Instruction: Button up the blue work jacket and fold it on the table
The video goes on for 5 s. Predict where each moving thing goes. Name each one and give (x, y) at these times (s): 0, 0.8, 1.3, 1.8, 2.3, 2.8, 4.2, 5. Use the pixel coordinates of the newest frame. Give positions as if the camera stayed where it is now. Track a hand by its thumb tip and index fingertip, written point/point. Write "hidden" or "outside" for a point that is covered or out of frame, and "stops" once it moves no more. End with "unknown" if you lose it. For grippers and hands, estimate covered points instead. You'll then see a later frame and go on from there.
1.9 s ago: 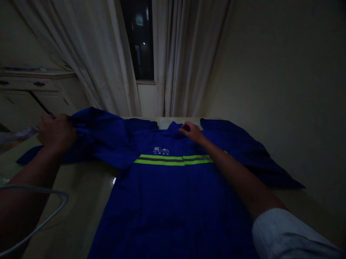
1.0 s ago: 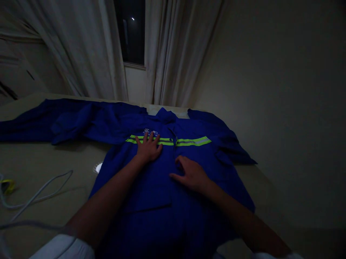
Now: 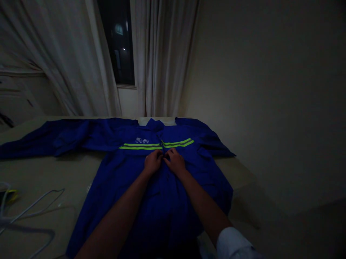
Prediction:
left hand: (161, 156)/(162, 154) (160, 154)/(163, 154) (162, 155)/(164, 155) (162, 155)/(164, 155) (161, 156)/(165, 154) (160, 159)/(162, 158) (169, 170)/(167, 173) (171, 166)/(168, 172)
right hand: (164, 158)/(165, 156) (165, 156)/(163, 156) (165, 156)/(165, 157) (165, 156)/(164, 156) (168, 152)/(167, 153) (172, 176)/(171, 177) (173, 172)/(172, 172) (171, 174)/(168, 172)

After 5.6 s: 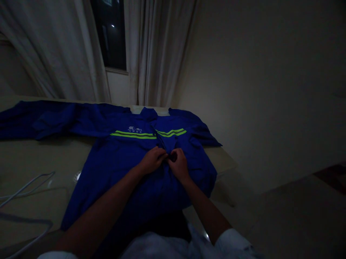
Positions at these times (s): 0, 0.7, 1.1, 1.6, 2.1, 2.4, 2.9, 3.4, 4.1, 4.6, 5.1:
left hand: (167, 155)/(164, 161) (170, 168)/(173, 156) (172, 171)/(170, 171) (172, 181)/(170, 180) (179, 175)/(169, 175) (179, 171)/(171, 174) (178, 172)/(169, 174) (176, 171)/(166, 172) (176, 164)/(172, 167) (173, 171)/(163, 171) (172, 167)/(165, 170)
right hand: (168, 158)/(170, 156) (179, 175)/(180, 167) (175, 190)/(173, 180) (175, 190)/(172, 188) (175, 184)/(173, 181) (172, 181)/(171, 180) (172, 181)/(172, 180) (173, 181)/(171, 179) (171, 173)/(169, 171) (171, 175)/(170, 174) (171, 172)/(170, 172)

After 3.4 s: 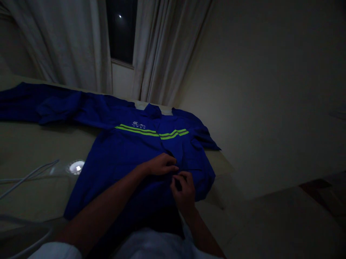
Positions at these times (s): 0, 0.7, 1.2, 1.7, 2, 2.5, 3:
left hand: (179, 170)/(168, 170) (179, 162)/(175, 166) (176, 169)/(165, 168) (174, 165)/(167, 167) (172, 166)/(165, 168) (172, 166)/(163, 166) (175, 161)/(167, 166)
right hand: (175, 179)/(172, 177) (173, 171)/(171, 168) (174, 173)/(172, 172) (173, 170)/(171, 170) (171, 171)/(169, 170) (171, 172)/(169, 171) (171, 168)/(170, 168)

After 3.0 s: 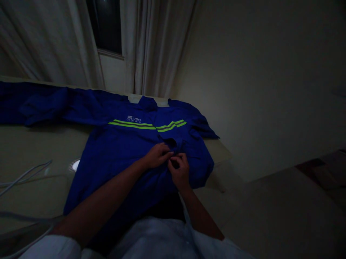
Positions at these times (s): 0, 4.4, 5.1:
blue work jacket with yellow stripes: (149, 152) (158, 152) (153, 153)
left hand: (173, 153)/(166, 158) (172, 164)/(171, 164) (80, 118)/(61, 109)

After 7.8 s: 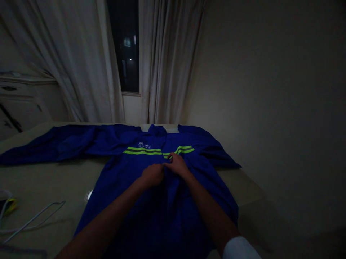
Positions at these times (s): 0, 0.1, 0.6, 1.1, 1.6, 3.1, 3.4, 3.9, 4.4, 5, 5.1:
left hand: (161, 172)/(163, 175) (161, 165)/(162, 165) (164, 164)/(165, 162) (163, 162)/(166, 162) (161, 164)/(166, 161) (163, 164)/(167, 162) (164, 163)/(168, 160) (164, 162)/(168, 160) (166, 162)/(165, 160) (164, 161)/(164, 164) (164, 160)/(164, 163)

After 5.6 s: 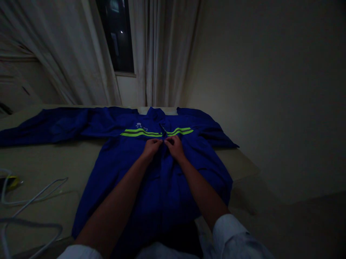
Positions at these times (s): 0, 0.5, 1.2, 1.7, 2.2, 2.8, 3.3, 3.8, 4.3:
left hand: (163, 140)/(163, 144) (164, 144)/(163, 144) (163, 144)/(162, 146) (158, 147)/(163, 141) (161, 151)/(164, 151) (162, 163)/(166, 159) (167, 161)/(170, 163) (169, 163)/(170, 160) (166, 163)/(171, 160)
right hand: (165, 141)/(165, 141) (166, 141)/(166, 140) (165, 145)/(164, 141) (165, 156)/(166, 151) (172, 164)/(173, 158) (169, 166)/(174, 165) (174, 160)/(173, 160) stops

